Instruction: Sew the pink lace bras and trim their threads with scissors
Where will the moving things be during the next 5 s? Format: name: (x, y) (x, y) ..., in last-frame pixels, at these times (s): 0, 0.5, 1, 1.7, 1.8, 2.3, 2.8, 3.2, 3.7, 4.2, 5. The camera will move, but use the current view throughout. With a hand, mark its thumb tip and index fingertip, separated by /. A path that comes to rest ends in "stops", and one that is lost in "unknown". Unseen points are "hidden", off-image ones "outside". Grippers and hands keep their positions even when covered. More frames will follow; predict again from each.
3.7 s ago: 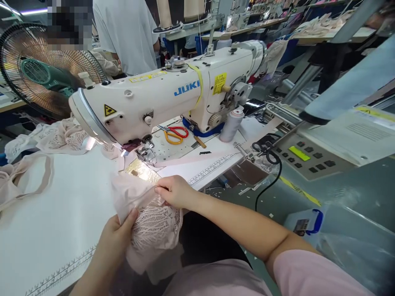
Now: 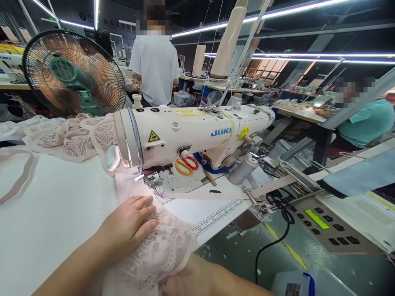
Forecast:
pink lace bra: (154, 255) (141, 252) (133, 250) (125, 246) (127, 249) (126, 251) (129, 246) (129, 249) (126, 244) stops
left hand: (153, 220)/(157, 214) (150, 210)/(151, 203) (154, 208)/(150, 198) (135, 204)/(141, 191) (128, 206)/(142, 195) (143, 229)/(153, 225) (129, 212)/(149, 205) (143, 216)/(151, 210) (132, 207)/(147, 202) (130, 201)/(143, 203) (133, 202)/(147, 200)
right hand: (166, 292)/(132, 290) (151, 255)/(128, 246) (138, 255)/(122, 251) (133, 273)/(127, 251) (156, 241)/(155, 226) (163, 212)/(159, 209) (157, 221)/(156, 218) (156, 221)/(151, 215) (159, 199)/(154, 195) (151, 194)/(150, 195) (203, 251)/(211, 253)

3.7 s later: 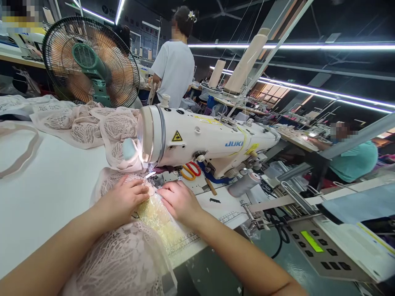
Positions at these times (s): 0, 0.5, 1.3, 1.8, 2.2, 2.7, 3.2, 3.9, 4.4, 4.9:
pink lace bra: (123, 238) (119, 237) (121, 236) (121, 231) (122, 229) (121, 243) (121, 226) (133, 226) (135, 224) (137, 214)
left hand: (134, 202)/(149, 199) (133, 196)/(145, 200) (135, 197)/(148, 198) (130, 193)/(147, 191) (128, 188)/(144, 184) (146, 206)/(148, 208) (131, 184)/(128, 189) (133, 196)/(142, 189) (136, 191)/(144, 185) (133, 188)/(135, 189)
right hand: (162, 198)/(157, 194) (154, 191)/(152, 193) (201, 257)/(209, 260) (185, 230)/(190, 237) (185, 229)/(189, 237) (186, 225)/(186, 231) (139, 245)/(137, 223) (158, 215)/(149, 211) (160, 208)/(151, 205) (156, 202)/(155, 205)

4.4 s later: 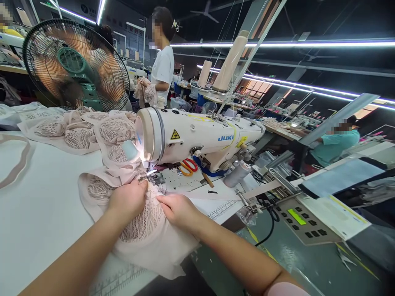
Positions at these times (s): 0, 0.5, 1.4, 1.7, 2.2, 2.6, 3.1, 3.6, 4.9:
pink lace bra: (141, 222) (141, 213) (138, 197) (135, 191) (133, 184) (137, 183) (129, 178) (128, 173) (125, 171)
left hand: (138, 191)/(145, 185) (136, 188)/(137, 189) (128, 203)/(124, 173) (127, 195)/(121, 167) (124, 181)/(116, 162) (130, 178)/(130, 171) (151, 222)/(157, 209) (145, 203)/(151, 199) (135, 196)/(146, 195)
right hand: (163, 205)/(154, 203) (159, 199)/(158, 203) (164, 204)/(157, 195) (164, 205)/(154, 188) (162, 205)/(157, 195) (161, 207)/(162, 204) (178, 226)/(172, 220) (167, 213)/(164, 207) (159, 200)/(155, 189)

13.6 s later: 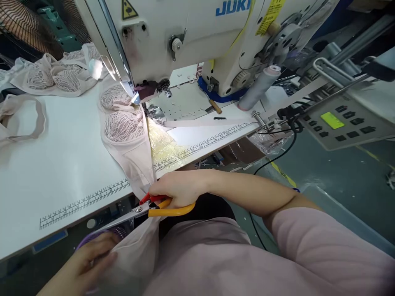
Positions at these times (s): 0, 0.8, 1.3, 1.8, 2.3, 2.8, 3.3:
pink lace bra: (136, 259) (154, 233) (154, 227) (151, 229) (159, 234) (148, 237) (146, 238)
scissors with orange and red handles: (147, 209) (135, 203) (129, 200) (128, 200) (129, 204) (178, 218) (168, 219)
left hand: (122, 252)/(129, 243) (142, 211)/(138, 203) (136, 204)/(134, 203) (137, 206)/(133, 205) (150, 206)/(148, 205) (135, 208)/(139, 213) (135, 210)/(138, 219)
right hand: (166, 207)/(165, 202) (154, 206)/(158, 196) (148, 201)/(153, 193) (149, 202)/(153, 193) (150, 205)/(151, 195) (180, 244)/(188, 221) (166, 240)/(177, 223)

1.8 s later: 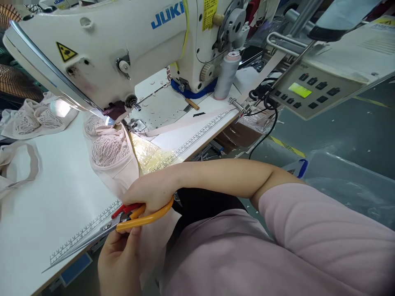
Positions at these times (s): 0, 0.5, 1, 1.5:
pink lace bra: (113, 156) (109, 156) (103, 161) (100, 161)
pink lace bra: (154, 243) (159, 247) (151, 252) (149, 254)
scissors with orange and red handles: (118, 223) (121, 226) (178, 225) (168, 229)
left hand: (136, 224)/(133, 223) (144, 222)/(146, 220) (133, 227)/(141, 230) (132, 229)/(140, 236)
right hand: (142, 219)/(141, 210) (143, 221)/(140, 212) (183, 252)/(188, 226) (169, 251)/(178, 231)

